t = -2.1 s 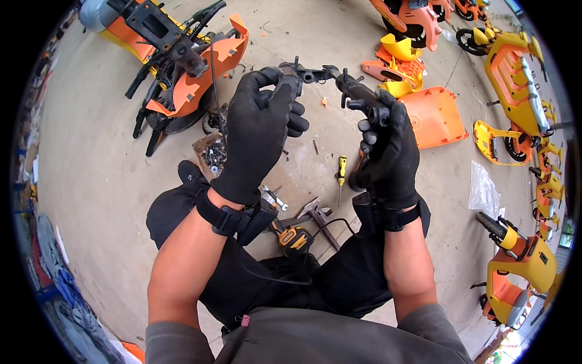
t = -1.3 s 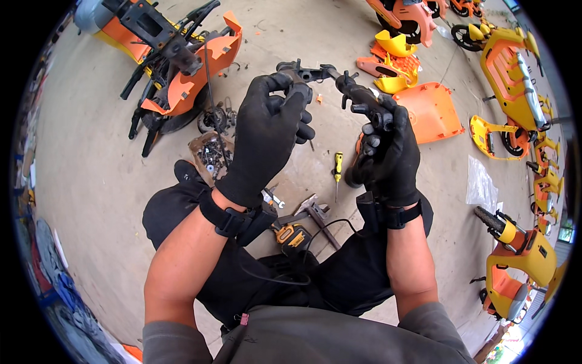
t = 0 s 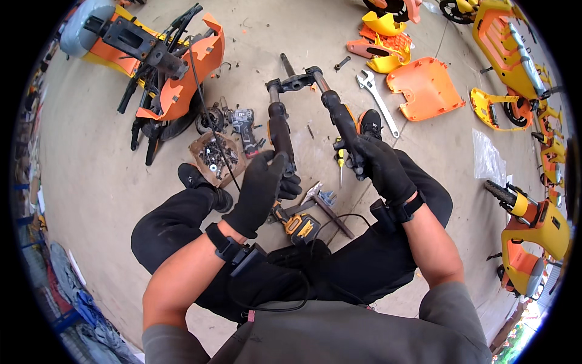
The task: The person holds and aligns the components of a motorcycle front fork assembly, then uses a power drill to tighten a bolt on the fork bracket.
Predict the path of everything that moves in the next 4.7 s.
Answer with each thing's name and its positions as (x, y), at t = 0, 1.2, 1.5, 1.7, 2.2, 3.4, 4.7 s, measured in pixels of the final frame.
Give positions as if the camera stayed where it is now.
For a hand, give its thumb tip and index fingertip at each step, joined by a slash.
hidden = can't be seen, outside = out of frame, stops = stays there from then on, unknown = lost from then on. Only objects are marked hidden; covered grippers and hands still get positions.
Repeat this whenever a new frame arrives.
black and silver front fork assembly: (296, 84) (301, 103) (300, 105) stops
left hand: (283, 155)/(289, 162) (303, 191)/(305, 194) (302, 191)/(303, 194) (300, 194)/(300, 196) (299, 195)/(294, 196) (302, 199)/(295, 199) (305, 199)/(297, 193)
right hand: (361, 139)/(346, 148) (332, 188)/(334, 188) (327, 189)/(334, 188) (323, 190)/(332, 189) (323, 191)/(334, 187) (320, 107)/(329, 110) (308, 107)/(323, 106)

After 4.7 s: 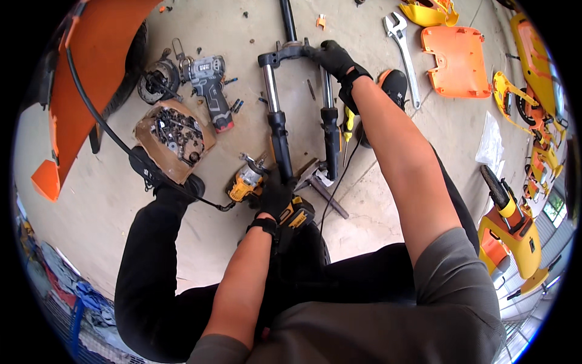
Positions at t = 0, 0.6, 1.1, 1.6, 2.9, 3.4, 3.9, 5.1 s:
black and silver front fork assembly: (291, 52) (290, 51) (291, 50) (294, 48) (300, 48) (319, 86) (321, 84) (430, 55)
left hand: (295, 179)/(283, 168) (292, 174)/(286, 170) (294, 175)/(287, 173) (300, 171)/(298, 176) (317, 174)/(314, 178) (339, 163)/(344, 166) (336, 158)/(346, 168) outside/(355, 46)
right hand: (305, 50)/(324, 48) (332, 163)/(337, 165) (331, 164)/(333, 164) (330, 161)/(329, 161) (341, 157)/(336, 161) (347, 154)/(339, 159) (344, 162)/(337, 165) (495, 169)/(457, 164)

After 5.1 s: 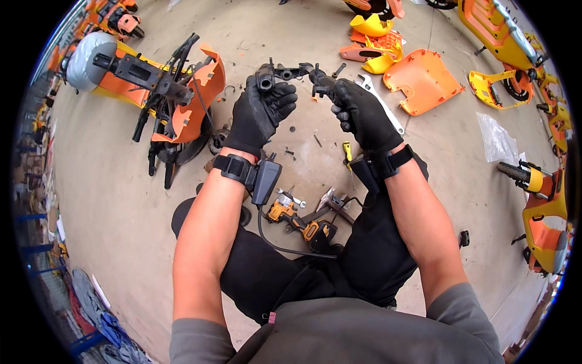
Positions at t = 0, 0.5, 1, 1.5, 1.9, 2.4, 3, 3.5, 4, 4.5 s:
left hand: (251, 76)/(282, 81) (251, 82)/(282, 87) (264, 79)/(289, 75) (260, 76)/(279, 72) (254, 79)/(273, 86) (253, 80)/(272, 87) (253, 79)/(269, 88) (250, 83)/(263, 83) (247, 78)/(258, 81) (233, 76)/(247, 78)
right hand: (340, 83)/(333, 95) (344, 85)/(335, 92) (347, 82)/(338, 85) (350, 77)/(340, 81) (343, 76)/(332, 87) (346, 76)/(333, 88) (347, 75)/(336, 88) (350, 75)/(338, 87) (344, 77)/(332, 76) (339, 73)/(322, 63)

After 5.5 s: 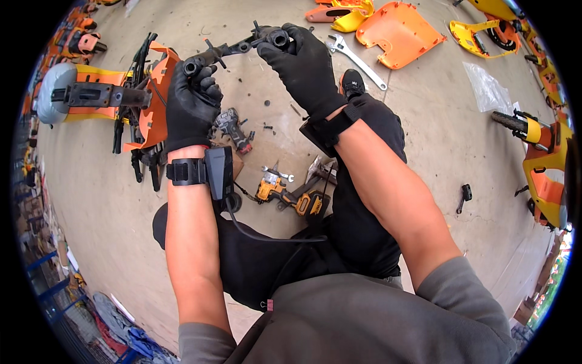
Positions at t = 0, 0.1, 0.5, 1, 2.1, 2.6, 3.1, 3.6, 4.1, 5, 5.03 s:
black and silver front fork assembly: (240, 47) (241, 47) (231, 50) (228, 50) (231, 49) (230, 45) (243, 57) (269, 80) (271, 91) stops
left hand: (192, 63)/(200, 61) (193, 62)/(202, 61) (178, 61)/(189, 59) (173, 62)/(183, 62) (174, 65)/(186, 62) (183, 64)/(194, 64) (223, 94)/(241, 106) (296, 156)/(298, 164) (300, 174)/(299, 178) stops
right hand: (264, 48)/(275, 42) (264, 49)/(276, 42) (256, 39)/(265, 23) (251, 41)/(261, 26) (250, 50)/(267, 16) (273, 51)/(274, 30) (307, 79)/(305, 93) (328, 142)/(337, 151) (324, 165)/(332, 165) stops

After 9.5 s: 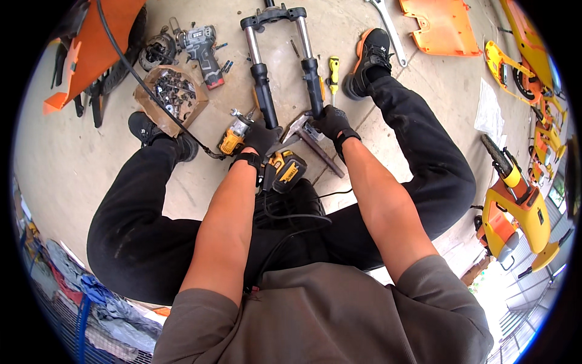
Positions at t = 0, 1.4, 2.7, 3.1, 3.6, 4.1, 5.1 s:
yellow and black power drill: (236, 137) (236, 137) (236, 137) (236, 137) (236, 137) (236, 137) (249, 143)
left hand: (280, 129)/(269, 128) (259, 136)/(253, 135) (262, 143)/(256, 142) (263, 142)/(258, 142) (264, 140)/(258, 139) (267, 138)/(261, 136) (230, 135)/(221, 134)
right hand: (310, 122)/(322, 117) (274, 134)/(285, 133) (268, 132)/(282, 129) (268, 132)/(282, 131) (283, 132)/(290, 130) (302, 114)/(306, 116) (246, 159)/(260, 135)

